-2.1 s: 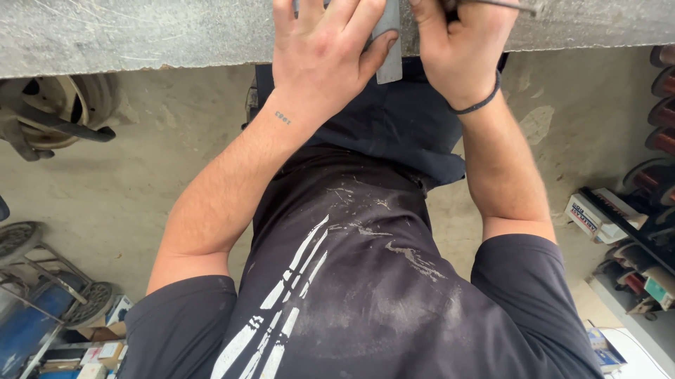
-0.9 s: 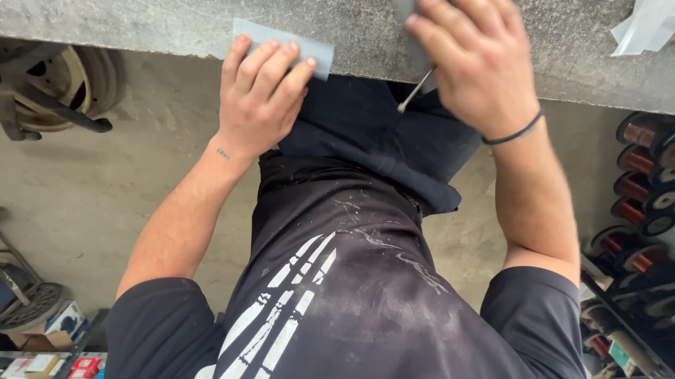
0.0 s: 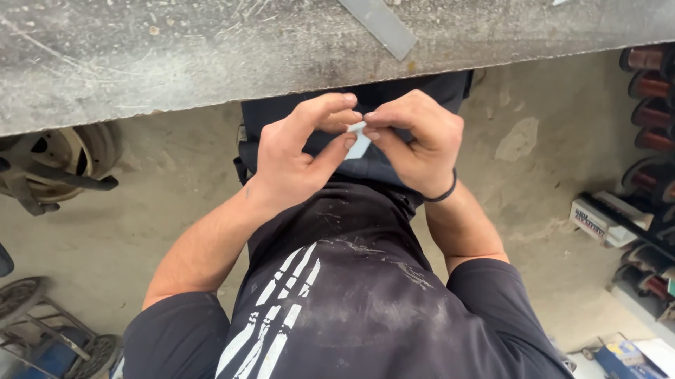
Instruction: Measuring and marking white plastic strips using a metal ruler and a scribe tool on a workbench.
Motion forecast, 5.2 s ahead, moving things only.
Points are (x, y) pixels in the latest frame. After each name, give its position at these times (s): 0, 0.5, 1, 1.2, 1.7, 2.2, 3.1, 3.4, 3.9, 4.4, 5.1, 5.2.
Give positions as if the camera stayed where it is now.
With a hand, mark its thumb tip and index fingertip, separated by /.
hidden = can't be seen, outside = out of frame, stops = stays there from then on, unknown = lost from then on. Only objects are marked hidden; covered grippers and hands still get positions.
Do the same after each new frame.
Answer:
steel ruler: (378, 23) (378, 23) (378, 23) (378, 23) (378, 23) (378, 23) outside outside outside outside (313, 13) (316, 17)
white plastic strip: (358, 139) (353, 141) (355, 142) (362, 145) (383, 144) (368, 139) hidden hidden hidden hidden hidden hidden
white plastic strip: hidden hidden hidden hidden hidden hidden outside (146, 2) (263, 47) (271, 52) (294, 34) (255, 46)
left hand: (353, 138)/(345, 93) (352, 139)/(348, 119) (355, 154)/(352, 144) (363, 151)/(354, 141) (378, 146)/(384, 138) (346, 136)/(356, 139) (161, 12)/outside (238, 76)/(195, 27) (316, 113)/(307, 56) (304, 90)/(305, 50) (300, 44)/(297, 14) (328, 63)/(316, 15)
right hand: (369, 123)/(374, 114) (359, 131)/(365, 123) (353, 140)/(373, 133) (363, 139)/(383, 135) (369, 156)/(392, 142) (377, 148)/(385, 135) (367, 116)/(391, 51) (387, 108)/(382, 99) (367, 109)/(369, 94) (379, 103)/(381, 89) (353, 115)/(359, 104) (350, 114)/(354, 102)

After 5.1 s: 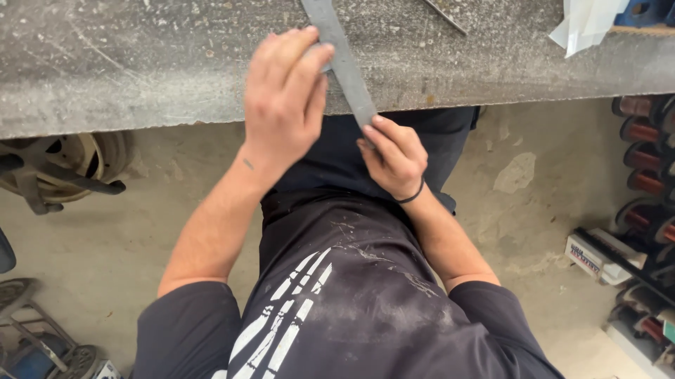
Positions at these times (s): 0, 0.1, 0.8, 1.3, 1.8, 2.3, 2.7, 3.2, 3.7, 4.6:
steel ruler: (335, 44) (339, 48) (337, 56) (338, 62) (335, 66) (333, 73) (336, 78) (336, 87) (337, 87) (337, 81)
thin metal scribe: (445, 15) (445, 15) (446, 8) (438, 23) (428, 13) (403, 32) (410, 31) (409, 53) (429, 40) (398, 77)
white plastic strip: (320, 63) (284, 70) (287, 58) (283, 61) (280, 65) (280, 68) (277, 67) (263, 78) stops
left hand: (324, 72)/(325, 47) (347, 90)/(341, 49) (351, 98)/(335, 44) (349, 97)/(336, 47) (342, 98)/(331, 50) stops
right hand: (364, 136)/(371, 127) (361, 135)/(366, 125) (451, 19)/(460, 10) (462, 39)/(464, 22) (367, 22)/(371, 20) (348, 32)/(360, 34) (350, 29)/(363, 44) (353, 47)/(363, 53) (361, 41)/(369, 48) (355, 63)/(366, 63)

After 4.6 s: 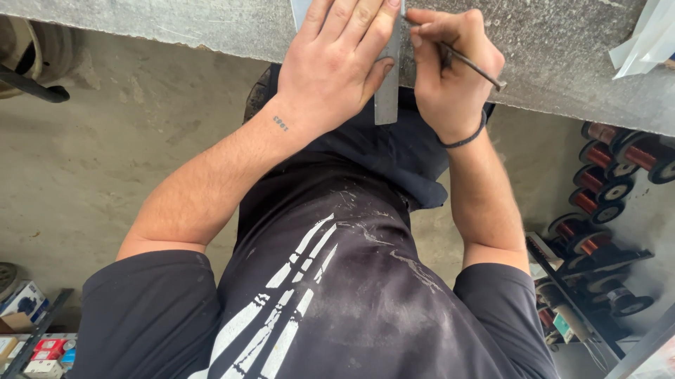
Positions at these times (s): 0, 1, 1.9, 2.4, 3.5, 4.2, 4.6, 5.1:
steel ruler: (390, 42) (424, 24) outside stops
thin metal scribe: (458, 55) hidden (530, 39) stops
white plastic strip: (303, 11) (352, 53) (424, 151) (420, 164) (425, 155) (447, 178) (441, 187) (435, 192)
left hand: (383, 62)/(389, 1) (359, 93)/(387, 52) (403, 142)/(424, 116) (407, 146)/(416, 133) (416, 147)/(411, 143) (406, 198)/(428, 162) (392, 192)/(415, 167) (423, 180)/(406, 171)
right hand: (420, 24)/(433, 28) (429, 112)/(426, 103) (418, 139)/(446, 133) (417, 147)/(433, 139) (401, 159)/(428, 166) (434, 157)/(447, 167) (432, 182)/(442, 189) (421, 193)/(421, 184)

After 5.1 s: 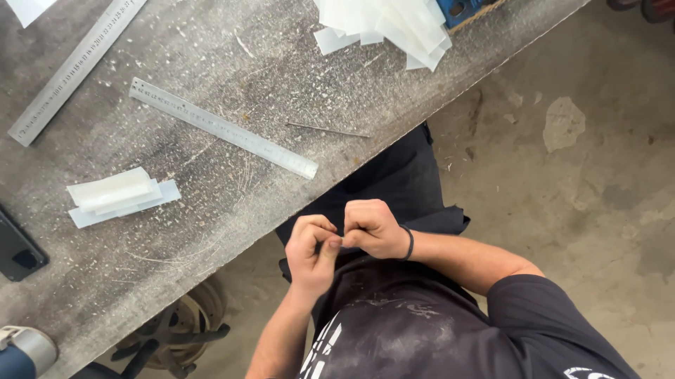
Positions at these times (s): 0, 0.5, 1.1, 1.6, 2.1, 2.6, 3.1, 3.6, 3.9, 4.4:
steel ruler: (224, 128) (224, 128) (224, 128) (219, 121) (236, 135) (233, 141) (236, 143) (245, 146) (240, 159) (248, 158)
white plastic strip: (341, 241) (364, 165) (396, 61) stops
white plastic strip: hidden hidden hidden (194, 220) (234, 236) (212, 189) (245, 198) (266, 208) (226, 200) (238, 188)
left hand: (342, 236)/(333, 239) (231, 218)/(221, 208) (189, 204)/(140, 198) (232, 229)/(200, 219) (230, 237)/(226, 229) (224, 194)/(212, 187) (280, 224)/(245, 201) (257, 220)/(254, 207) (237, 196)/(217, 189) (281, 186)/(239, 163)
right hand: (343, 245)/(354, 237) (434, 54)/(399, 75) (343, 131)/(351, 126) (305, 205)/(291, 175) (323, 196)/(315, 192) (322, 195)/(316, 189) (318, 205)/(313, 198) (321, 201)/(317, 194) (310, 213)/(303, 209) (312, 220)/(301, 204)

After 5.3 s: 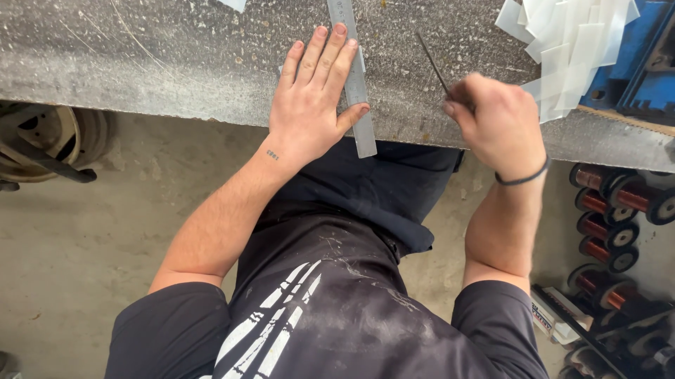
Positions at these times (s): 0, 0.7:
steel ruler: (351, 58) (352, 76)
thin metal scribe: (438, 72) (397, 43)
right hand: (451, 104)/(461, 96) (369, 44)/(382, 42)

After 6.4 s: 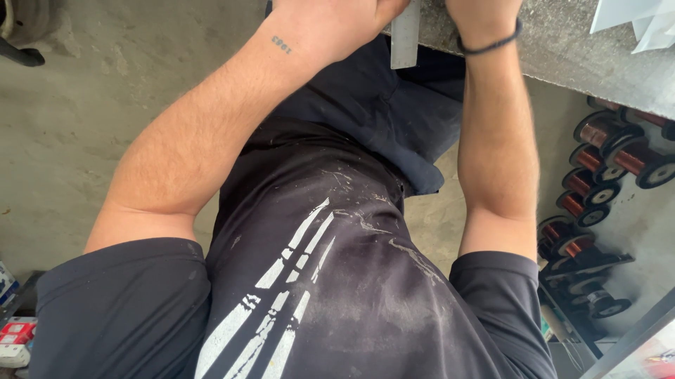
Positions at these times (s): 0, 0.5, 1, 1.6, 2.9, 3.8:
steel ruler: hidden (418, 0) hidden hidden hidden outside
thin metal scribe: hidden (407, 81) (426, 23) outside stops
white plastic strip: hidden hidden outside (429, 98) (418, 119) hidden

